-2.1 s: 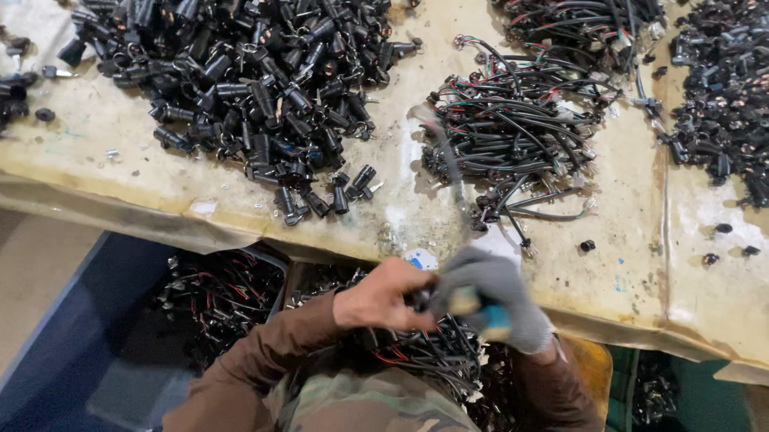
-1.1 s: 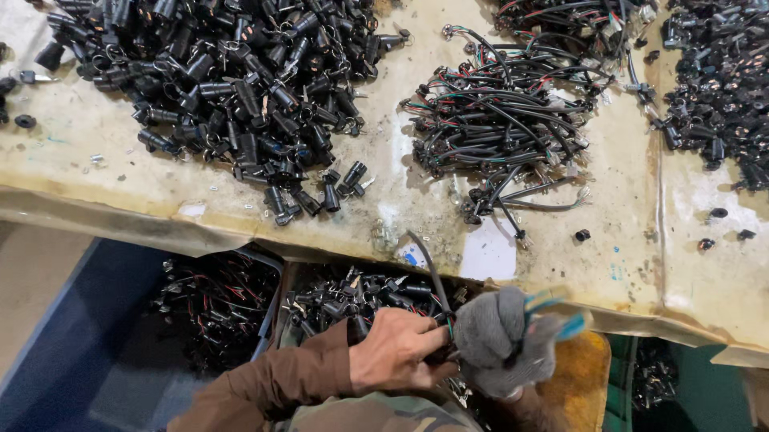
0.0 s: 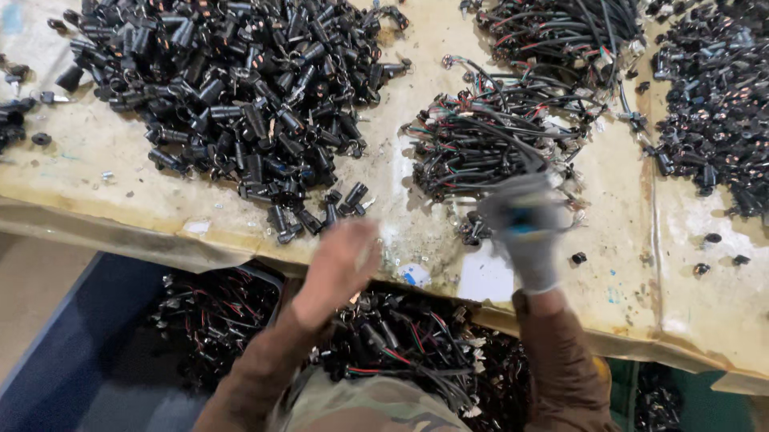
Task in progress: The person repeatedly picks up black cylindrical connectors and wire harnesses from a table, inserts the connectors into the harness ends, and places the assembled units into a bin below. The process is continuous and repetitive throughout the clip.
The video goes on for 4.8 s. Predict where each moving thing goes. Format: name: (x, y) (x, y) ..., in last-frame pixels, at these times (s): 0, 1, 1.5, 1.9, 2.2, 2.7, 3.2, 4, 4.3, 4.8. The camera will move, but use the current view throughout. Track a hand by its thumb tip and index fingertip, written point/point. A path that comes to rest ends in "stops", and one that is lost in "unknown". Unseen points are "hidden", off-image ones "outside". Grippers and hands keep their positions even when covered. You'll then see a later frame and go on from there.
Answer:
blue and yellow handled pliers: (520, 218) (428, 251) (444, 319) (467, 302) (520, 310) (542, 332) (538, 339) (571, 183) (420, 243) (442, 239)
black cylindrical connector: (353, 198) (404, 278) (412, 330) (405, 313) (426, 358) (434, 362) (431, 373) (378, 357) stops
black cylindrical connector: (332, 212) (332, 212) (332, 212) (332, 212) (332, 212) (332, 212) (332, 212) (332, 212) (338, 202) (323, 230)
black wire harness: hidden (485, 229) (455, 252) (428, 266) (442, 282) (455, 289) (461, 300) hidden hidden hidden
black wire harness: hidden hidden hidden hidden hidden hidden hidden (515, 147) (470, 219) (480, 220)
left hand: (380, 253)/(378, 232) (423, 304)/(420, 275) (411, 349)/(410, 325) (417, 329)/(401, 315) (438, 373)/(421, 354) (445, 376)/(434, 359) (445, 383)/(430, 362) (374, 343)/(389, 307) (355, 212)/(336, 192) (370, 234)/(333, 219)
right hand: (489, 202)/(503, 207) (419, 249)/(433, 239) (440, 334)/(434, 311) (439, 311)/(444, 307) (534, 323)/(496, 332) (537, 327)/(507, 348) (520, 342)/(503, 356) (526, 184)/(545, 181) (405, 253)/(421, 236) (423, 251)/(425, 239)

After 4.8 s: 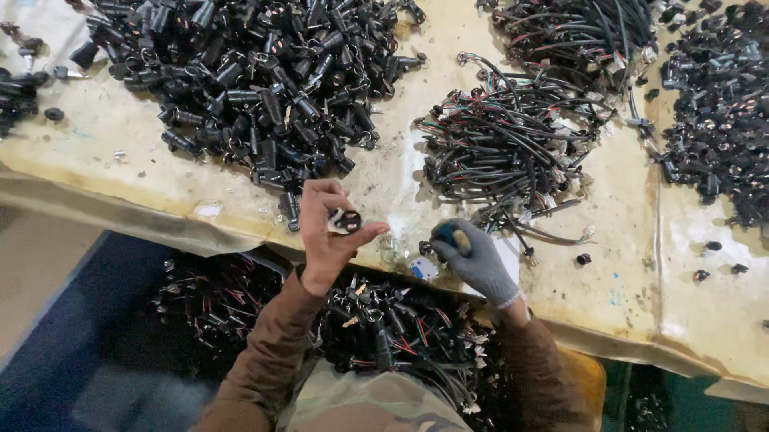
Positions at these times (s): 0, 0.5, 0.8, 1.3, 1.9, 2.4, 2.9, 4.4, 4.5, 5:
blue and yellow handled pliers: (452, 238) (498, 322) (464, 344) (446, 334) (548, 245) (516, 201) (537, 262) (497, 303) (500, 303) (459, 321)
black cylindrical connector: (347, 221) (409, 295) (420, 327) (414, 323) hidden hidden hidden hidden hidden hidden
black cylindrical connector: (331, 213) (331, 213) (331, 213) (331, 213) (331, 213) (327, 210) (392, 208) (437, 315) (437, 315) (431, 293)
black wire harness: (490, 220) (529, 225) (468, 231) (474, 247) (453, 338) hidden hidden hidden hidden hidden
black wire harness: hidden hidden hidden hidden hidden (477, 211) (457, 214) (470, 249) (460, 255) (552, 267)
left hand: (384, 228)/(349, 212) (422, 312)/(423, 295) (420, 343)/(418, 320) (412, 341)/(411, 320) (392, 336)/(429, 326) (310, 222)/(334, 200) (383, 213)/(394, 203) (448, 313)/(454, 292) (449, 314)/(453, 295) (432, 307)/(441, 279)
right hand: (432, 248)/(434, 236) (461, 310)/(459, 293) (453, 339)/(443, 322) (444, 345)/(434, 315) (495, 243)/(513, 232) (481, 204)/(476, 196) (521, 277)/(495, 268) (463, 313)/(457, 303) (459, 311)/(457, 306) (466, 309)/(450, 274)

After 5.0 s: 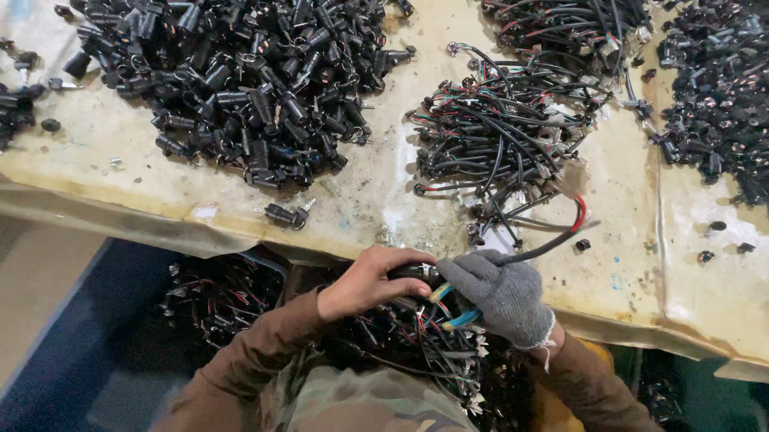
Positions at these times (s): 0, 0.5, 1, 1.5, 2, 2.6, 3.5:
blue and yellow handled pliers: (452, 306) (428, 317) (434, 311) (413, 295) (472, 173) (449, 246) (482, 259)
black cylindrical connector: (413, 275) (407, 287) (410, 293) (407, 280) hidden hidden hidden
black cylindrical connector: (284, 215) (284, 215) (284, 215) (284, 215) (284, 215) (287, 211) (407, 256)
black wire harness: (543, 248) (487, 248) (481, 232) (475, 230) hidden hidden hidden
left hand: (424, 293)/(433, 265) (409, 301)/(405, 283) (414, 306)/(404, 289) (406, 289)/(416, 266) (381, 340)/(414, 333) (287, 225)/(290, 202) (406, 263)/(414, 262)
right hand: (459, 294)/(441, 259) (444, 306)/(424, 279) (429, 319)/(424, 281) (411, 308)/(419, 275) (456, 185)/(463, 180) (439, 250)/(444, 233) (448, 256)/(456, 248)

